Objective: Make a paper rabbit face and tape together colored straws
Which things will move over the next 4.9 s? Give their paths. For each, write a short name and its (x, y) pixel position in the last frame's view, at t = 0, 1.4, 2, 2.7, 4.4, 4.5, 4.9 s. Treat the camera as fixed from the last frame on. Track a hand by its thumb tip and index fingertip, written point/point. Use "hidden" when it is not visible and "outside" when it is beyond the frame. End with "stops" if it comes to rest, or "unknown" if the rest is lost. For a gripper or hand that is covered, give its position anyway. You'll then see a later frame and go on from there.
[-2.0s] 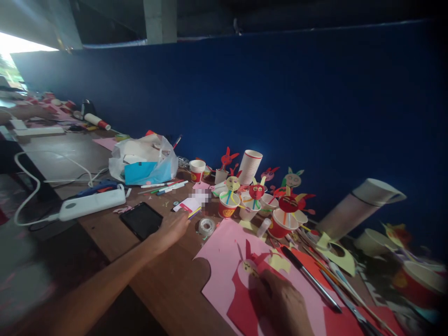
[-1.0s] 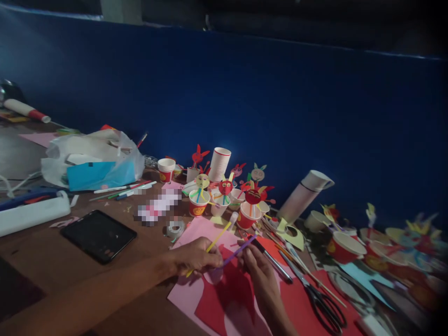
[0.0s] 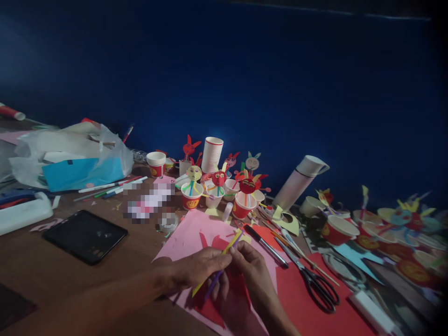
bunch of colored straws: (217, 266) (210, 278) (211, 275) (210, 273) (213, 277) (213, 277) (206, 286)
left hand: (233, 253)/(232, 286) (228, 254)/(228, 279) (229, 260)/(225, 283) (227, 264)/(222, 283) (113, 187)/(111, 184) (111, 185)/(110, 181) (163, 219)/(164, 219)
right hand: (230, 248)/(232, 260) (231, 247)/(230, 257) (236, 245)/(234, 256) (237, 247)/(228, 251) (237, 248)/(234, 258) (237, 248)/(234, 260) (232, 252)/(229, 265)

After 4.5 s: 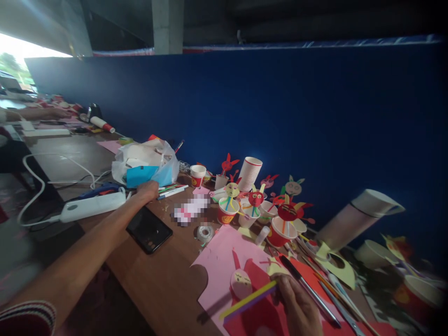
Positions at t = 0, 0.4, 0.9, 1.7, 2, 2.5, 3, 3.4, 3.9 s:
bunch of colored straws: (252, 300) (245, 307) (253, 286) (257, 298) stops
left hand: (167, 188)/(166, 185) (207, 227)/(207, 227) (249, 282)/(249, 282) (252, 289)/(251, 290) (264, 282)/(262, 300) (272, 287)/(272, 305) (272, 287)/(270, 299) (272, 291)/(266, 296) (269, 281)/(266, 294)
right hand: (280, 277)/(275, 289) (274, 280)/(268, 293) (286, 273)/(274, 280) (288, 272)/(284, 292) (288, 274)/(283, 291) (289, 275)/(283, 280) (288, 274)/(283, 272) stops

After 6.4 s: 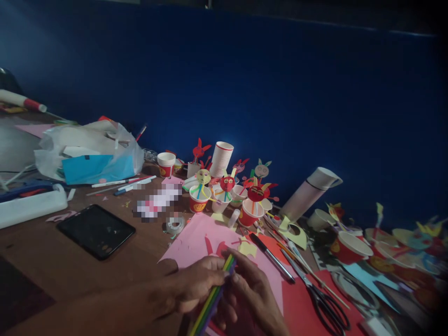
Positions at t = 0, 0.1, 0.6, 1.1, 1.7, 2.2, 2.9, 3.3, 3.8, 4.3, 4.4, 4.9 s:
bunch of colored straws: (214, 297) (212, 292) (213, 282) (181, 255) (172, 233) (174, 242) (168, 223) (167, 223) (168, 225) (170, 220) (170, 218) (182, 220)
red and white paper cup: (167, 162) (167, 162) (167, 162) (167, 162) (167, 162) (167, 162) (162, 161) (163, 163) (166, 157) (206, 170) (218, 199) (217, 223)
left hand: (237, 276)/(239, 280) (235, 272)/(237, 273) (230, 261)/(229, 264) (200, 227)/(201, 237) (186, 214)/(188, 221) (193, 223)/(193, 230) (179, 200)/(181, 208) (179, 199)/(183, 206) (181, 201)/(183, 209) (179, 204)/(182, 210) (179, 201)/(181, 207) (194, 202)/(195, 208)
right hand: (234, 276)/(229, 249) (232, 281)/(231, 245) (220, 271)/(221, 246) (228, 263)/(223, 257) (233, 280)/(224, 269) (227, 223)/(223, 221) (163, 162)/(165, 158) (165, 165)/(166, 161) (164, 156)/(167, 153) (215, 182)/(211, 180) (228, 209)/(224, 207) (227, 232)/(219, 230)

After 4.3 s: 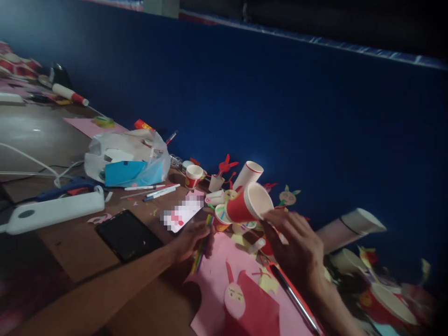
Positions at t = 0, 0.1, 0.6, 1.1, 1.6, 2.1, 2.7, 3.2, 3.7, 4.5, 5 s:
bunch of colored straws: (202, 245) (202, 242) (218, 251) (265, 293) outside outside (268, 326) (264, 331) (262, 329) outside (255, 327)
red and white paper cup: (249, 203) (255, 233) (244, 251) stops
left hand: (212, 228)/(212, 233) (212, 225)/(212, 230) (231, 233)/(230, 238) (287, 275)/(283, 286) outside outside (293, 308)/(286, 316) (292, 313)/(283, 319) (286, 311)/(281, 319) (292, 320)/(282, 330) (283, 308)/(274, 317)
right hand: (262, 223)/(257, 220) (270, 251)/(265, 248) (257, 266)/(248, 261) (397, 229)/(374, 216) outside outside (309, 289)/(291, 286) (285, 303)/(278, 285) (285, 301)/(275, 285) (281, 300)/(275, 305) (310, 284)/(293, 276)

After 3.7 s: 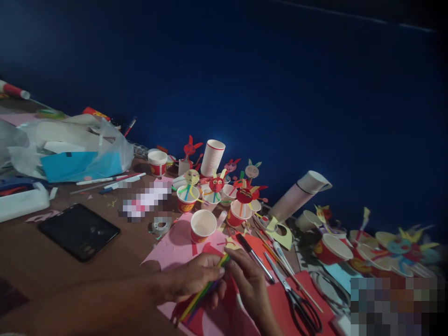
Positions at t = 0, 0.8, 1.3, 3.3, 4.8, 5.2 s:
bunch of colored straws: (206, 288) (202, 295) (198, 287) (181, 243) (188, 278) (187, 280)
left hand: (229, 269)/(227, 277) (232, 275)/(228, 286) (224, 266)/(219, 276) (193, 227)/(193, 235) (210, 256)/(207, 267) (211, 258)/(207, 272)
right hand: (231, 261)/(225, 249) (227, 261)/(224, 267) (253, 242)/(243, 239) unknown

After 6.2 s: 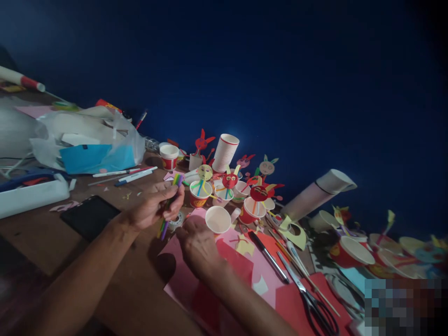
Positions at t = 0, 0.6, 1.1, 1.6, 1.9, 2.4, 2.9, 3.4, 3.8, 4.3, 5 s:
bunch of colored straws: (170, 206) (168, 211) (220, 264) (231, 264) (237, 264) (236, 266) (237, 269) (245, 273) (248, 281) (248, 276) (242, 269)
roll of clear tape: (176, 222) (178, 229) (261, 256) (263, 260) (266, 264) (274, 266) (267, 265) (272, 269) (270, 278) (275, 272) (268, 271)
left hand: (180, 190)/(182, 196) (182, 191)/(183, 197) (250, 255)/(240, 257) unknown
right hand: (185, 237)/(180, 237) (184, 243)/(177, 240) (267, 268)/(260, 261) (264, 272)/(261, 270) (265, 275)/(263, 276) (273, 277)/(271, 275) (266, 282)/(262, 271) (283, 281)/(283, 267) (278, 283)/(272, 283) (308, 269)/(292, 284) (266, 282)/(266, 286)

